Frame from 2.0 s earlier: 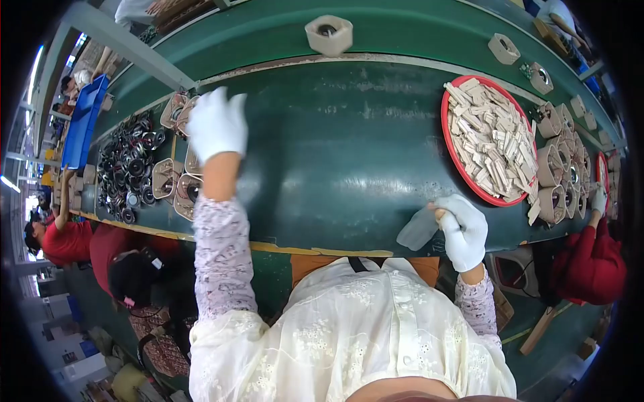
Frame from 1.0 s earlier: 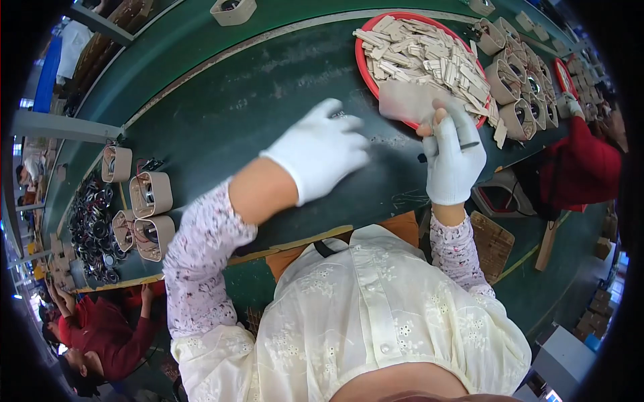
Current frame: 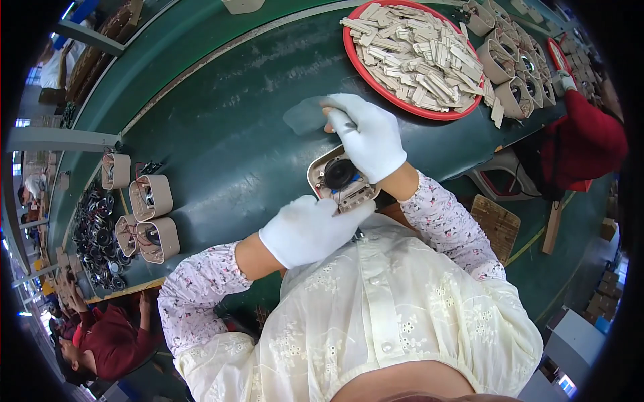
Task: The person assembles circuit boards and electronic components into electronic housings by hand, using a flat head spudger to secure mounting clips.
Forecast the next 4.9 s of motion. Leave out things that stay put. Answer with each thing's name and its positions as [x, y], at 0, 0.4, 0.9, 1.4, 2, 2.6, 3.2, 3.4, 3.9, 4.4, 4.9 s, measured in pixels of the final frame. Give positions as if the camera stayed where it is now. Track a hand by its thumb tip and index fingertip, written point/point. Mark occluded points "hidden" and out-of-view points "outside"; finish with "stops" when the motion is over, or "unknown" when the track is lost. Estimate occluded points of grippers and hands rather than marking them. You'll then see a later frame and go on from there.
beige speaker housing with wired circuit board: [341, 179] [331, 181] [327, 177] [324, 177] [328, 175] [334, 174] [332, 174] [338, 168] [333, 165] [334, 162] [338, 168]
translucent plastic sheet: [306, 115] [307, 135] [343, 205] [342, 215] [342, 221] [348, 213] [352, 216] [364, 210] [358, 211] [357, 206] [356, 202]
thin metal flat head spudger: [349, 126] [352, 159] [366, 179] [380, 199] [377, 231] [363, 214] [390, 171] [404, 172] [394, 182] [404, 179] [381, 19]
left hand: [335, 223]/[360, 212] [258, 181]/[302, 168] [302, 220]/[303, 206] [330, 214]/[323, 206] [322, 212]/[326, 182] [326, 207]/[329, 179] [327, 218]/[338, 199] [337, 214]/[346, 195] [335, 216]/[342, 192] [326, 208]/[347, 188] [338, 212]/[345, 188]
right hand: [329, 116]/[327, 107] [334, 135]/[328, 126] [374, 210]/[363, 204] [359, 220]/[361, 190] [362, 210]/[363, 206] [362, 200]/[357, 195] [360, 186]/[350, 180] [379, 159]/[350, 167] [356, 177]/[342, 186] [367, 171]/[350, 177] [367, 23]/[370, 18]

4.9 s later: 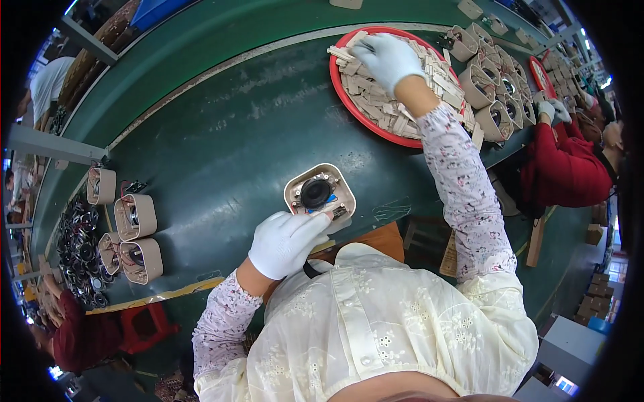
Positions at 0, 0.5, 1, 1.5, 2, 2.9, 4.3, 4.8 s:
beige speaker housing with wired circuit board: [320, 197] [315, 201] [311, 202] [309, 199] [311, 198] [225, 46] stops
beige speaker housing with wired circuit board: [135, 216] [135, 216] [135, 216] [135, 216] [135, 216] [135, 216] [286, 195] [283, 199]
translucent plastic sheet: [337, 229] [336, 225] [338, 225] [337, 229] [336, 232] [332, 196] [261, 161] [323, 208]
thin metal flat head spudger: [366, 47] hidden hidden hidden hidden hidden [307, 193] [375, 219]
beige plastic mounting clip: hidden [357, 43] [323, 211] [323, 223] [327, 219] hidden hidden hidden
left hand: [320, 239]/[327, 216] [319, 241]/[317, 199] [322, 240]/[310, 193] [318, 236]/[314, 201] [313, 233]/[323, 225] [213, 115]/[204, 81] [294, 247]/[304, 239] [219, 218]/[251, 191]
right hand: [352, 51]/[356, 46] [360, 60]/[362, 54] [347, 205]/[335, 198] [340, 216]/[329, 212] [337, 210]/[324, 209] [348, 180]/[346, 178] [292, 170]/[283, 159] [348, 203]/[317, 210]

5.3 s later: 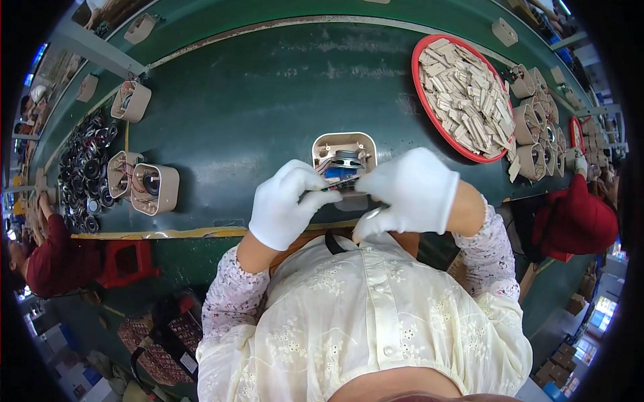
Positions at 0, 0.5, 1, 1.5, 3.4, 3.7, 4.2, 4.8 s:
beige speaker housing with wired circuit board: [344, 164] [346, 165] [348, 170] [344, 167] [338, 160] [333, 171] stops
thin metal flat head spudger: [372, 213] [371, 213] [368, 216] [437, 166] [450, 103] [441, 124] [417, 176] hidden
beige plastic mounting clip: hidden hidden hidden hidden [440, 86] [404, 123] [405, 162] [358, 178]
left hand: [332, 195]/[317, 188] [325, 203]/[345, 190] [338, 207]/[341, 172] [329, 205]/[340, 193] [334, 204]/[343, 160] [331, 216]/[342, 171] [337, 221]/[343, 167] [336, 217]/[339, 163]
right hand: [360, 221]/[377, 197] [369, 193]/[369, 188] [362, 199]/[359, 196] [400, 154]/[380, 164] [451, 93]/[449, 83] [407, 119]/[409, 98] [415, 161]/[411, 149] [386, 175]/[379, 165]

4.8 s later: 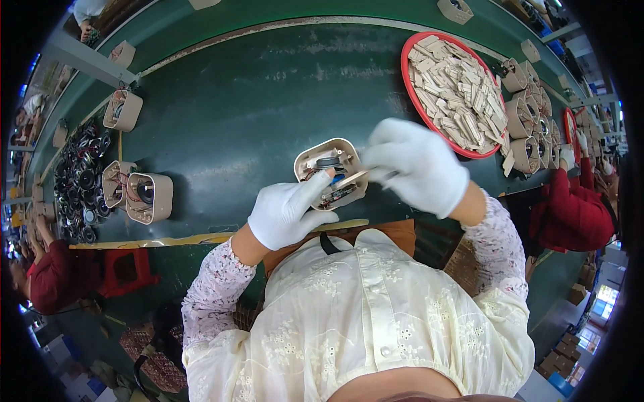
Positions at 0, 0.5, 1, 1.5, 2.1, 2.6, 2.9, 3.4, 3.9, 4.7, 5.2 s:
beige speaker housing with wired circuit board: [330, 175] [330, 170] [325, 170] [419, 1] stops
beige speaker housing with wired circuit board: [204, 2] [204, 2] [204, 2] [204, 2] outside [335, 71] [311, 120] [325, 159] [375, 170] [369, 173] [368, 172]
translucent plastic sheet: hidden [344, 216] [351, 205] [359, 195] [376, 170] [394, 123] [324, 106] [325, 105] [372, 194] [362, 210] [357, 218]
thin metal flat head spudger: hidden hidden hidden hidden [419, 154] [455, 142] [368, 110] [366, 120] [390, 221] [367, 215] [370, 218]
beige plastic mounting clip: [350, 180] [340, 191] [337, 190] hidden hidden hidden hidden hidden hidden hidden hidden
left hand: [331, 219]/[331, 165] [327, 209]/[341, 198] [327, 210]/[340, 197] [340, 62]/[337, 21] outside [285, 84]/[305, 85] [279, 148]/[314, 141] [321, 170]/[334, 163] [302, 189]/[305, 171] [317, 188]/[311, 186] [338, 207]/[340, 193]
right hand: [379, 175]/[371, 166] [350, 193]/[340, 184] [361, 220]/[350, 210] [368, 181]/[366, 177] [392, 150]/[380, 153] [420, 126]/[413, 119] [354, 102]/[348, 89] [355, 109]/[351, 93] [391, 195]/[374, 186] [373, 200]/[365, 191] [377, 204]/[371, 196]

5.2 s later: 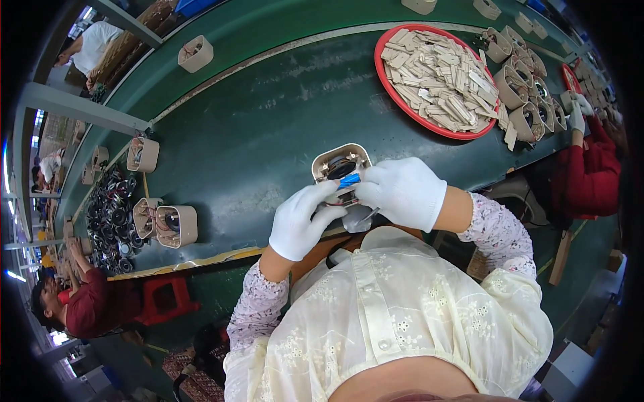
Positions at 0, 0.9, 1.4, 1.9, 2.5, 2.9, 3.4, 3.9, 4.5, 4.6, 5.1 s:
beige speaker housing with wired circuit board: [341, 173] [336, 150] [338, 141] [350, 115] [363, 134] [343, 137] [333, 141] [327, 143] [333, 136] [331, 134] [278, 44]
translucent plastic sheet: [357, 218] [350, 207] [366, 198] [365, 192] [364, 184] [363, 191] [363, 194] [368, 199] [363, 196] [359, 191] [355, 146]
thin metal flat head spudger: [369, 216] [352, 210] [408, 131] [388, 171] [384, 161] [383, 157] [400, 137] [368, 187] [376, 172] [379, 166] [392, 137]
beige plastic mounting clip: hidden hidden hidden hidden [391, 53] [371, 138] [367, 151] [352, 185] [357, 180] hidden hidden
left hand: [339, 211]/[337, 197] [330, 203]/[338, 182] [347, 201]/[353, 184] [339, 201]/[344, 188] [352, 199]/[352, 163] [351, 206]/[346, 160] [349, 207]/[342, 155] [350, 202]/[339, 153] [345, 198]/[353, 185] [344, 198]/[349, 187] [274, 85]/[282, 71]
right hand: [375, 202]/[367, 196] [360, 190]/[357, 188] [375, 126]/[356, 140] [352, 169]/[341, 171] [410, 64]/[398, 58] [385, 140]/[381, 132] [380, 153]/[380, 148] [371, 180]/[362, 174] [366, 181]/[354, 169] [368, 196]/[353, 178] [371, 140]/[372, 131]

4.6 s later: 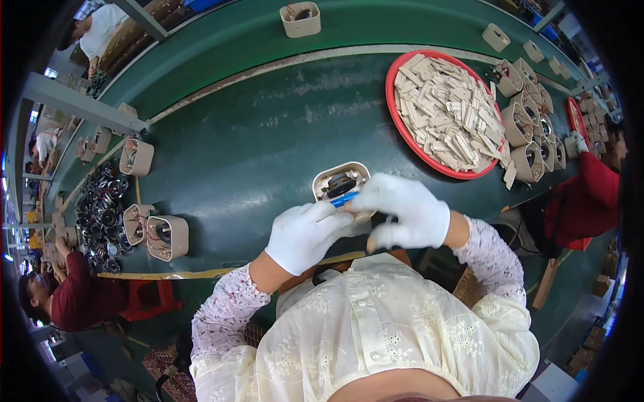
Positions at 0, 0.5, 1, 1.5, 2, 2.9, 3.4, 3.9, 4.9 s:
beige speaker housing with wired circuit board: [342, 190] [292, 67] [305, 11] stops
beige speaker housing with wired circuit board: [300, 19] [300, 19] [329, 11] [364, 174] [355, 206] [357, 206] [354, 202] [359, 206] [357, 209]
translucent plastic sheet: [357, 227] [359, 182] [382, 197] [384, 156] [339, 170] [380, 237] [356, 241] [361, 247] [358, 248]
thin metal flat head spudger: [380, 203] [397, 176] [422, 194] [441, 182] [380, 193] [391, 220] [396, 236] [379, 243] [374, 244]
left hand: [340, 229]/[346, 219] [279, 101]/[290, 86] [320, 23]/[317, 20] [358, 167]/[358, 157] [323, 232]/[346, 220] [315, 223]/[314, 212] [352, 228]/[331, 222] [338, 241]/[360, 227] [334, 244]/[355, 225]
right hand: [365, 232]/[353, 213] [376, 177]/[378, 168] [400, 189]/[395, 180] [415, 159]/[407, 148] [364, 169]/[361, 157] [399, 234]/[384, 230] [381, 242]/[384, 223] [379, 233]/[379, 225] [370, 230]/[371, 227]

